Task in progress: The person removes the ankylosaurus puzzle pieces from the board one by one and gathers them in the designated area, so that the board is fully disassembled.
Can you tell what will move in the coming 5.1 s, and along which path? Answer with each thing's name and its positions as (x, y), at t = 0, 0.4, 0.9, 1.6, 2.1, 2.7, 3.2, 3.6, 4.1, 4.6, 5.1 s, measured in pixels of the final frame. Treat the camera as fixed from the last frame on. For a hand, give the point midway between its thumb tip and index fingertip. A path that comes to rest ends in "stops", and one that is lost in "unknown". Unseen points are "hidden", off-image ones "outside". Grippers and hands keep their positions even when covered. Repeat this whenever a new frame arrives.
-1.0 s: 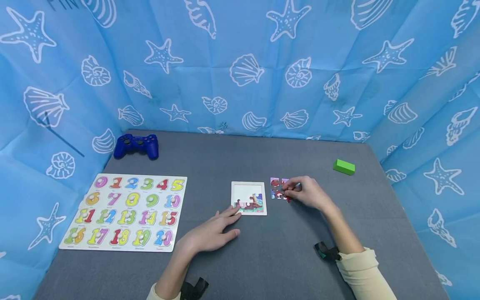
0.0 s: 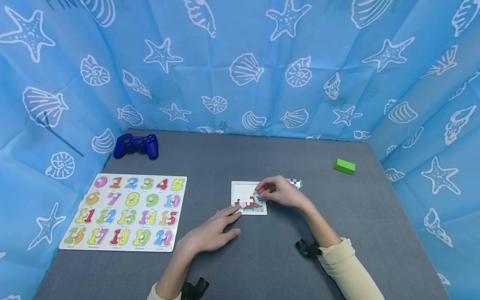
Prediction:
red and blue edge puzzle piece: (257, 198) (257, 198) (257, 198) (259, 198) (261, 197) (288, 190) (299, 192) (299, 195) stops
right hand: (263, 195) (259, 199) (260, 198) (259, 202) (263, 201) (290, 192) (302, 191) (301, 195) (301, 194) (297, 193) (276, 196)

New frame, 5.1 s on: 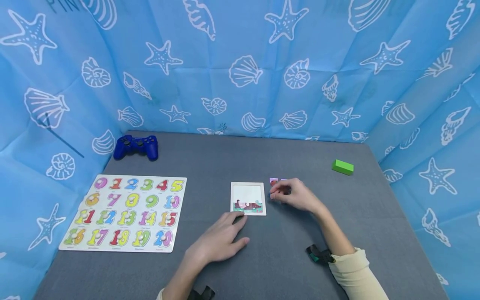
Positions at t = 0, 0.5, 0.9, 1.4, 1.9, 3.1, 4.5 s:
teal and red corner puzzle piece: (237, 206) (237, 206) (237, 206) (237, 206) (239, 205) (274, 204) (276, 208)
right hand: (276, 196) (250, 200) (243, 201) (243, 205) (244, 203) (278, 200) (274, 202)

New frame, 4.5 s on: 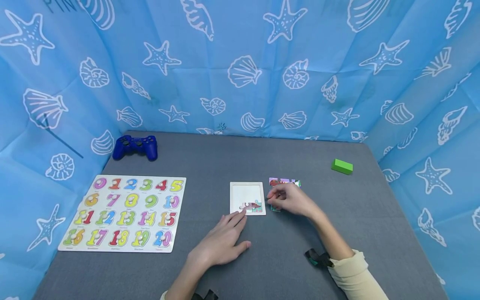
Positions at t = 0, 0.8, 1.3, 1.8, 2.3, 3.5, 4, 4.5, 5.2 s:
red and green edge puzzle piece: (247, 208) (247, 208) (247, 208) (247, 208) (247, 208) (246, 207) (263, 206) (290, 207) (289, 209)
left hand: (254, 230) (252, 230) (252, 228) (256, 230) (265, 233) stops
right hand: (273, 202) (266, 202) (264, 202) (263, 205) (256, 202) (247, 206) (267, 201) (293, 203) (290, 205)

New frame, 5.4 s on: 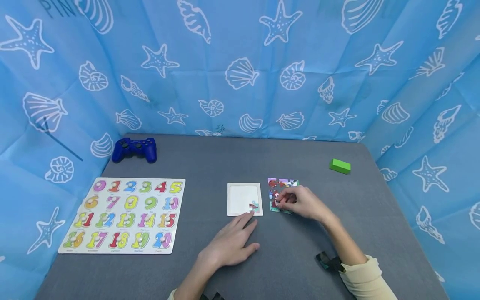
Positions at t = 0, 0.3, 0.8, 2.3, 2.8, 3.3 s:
light blue and red corner puzzle piece: (254, 207) (254, 207) (255, 207) (298, 205) (302, 209) (302, 209)
left hand: (263, 233) (262, 230) (260, 228) (239, 220) (235, 224) unknown
right hand: (283, 205) (270, 208) (261, 207) (301, 200) (307, 205) (306, 206)

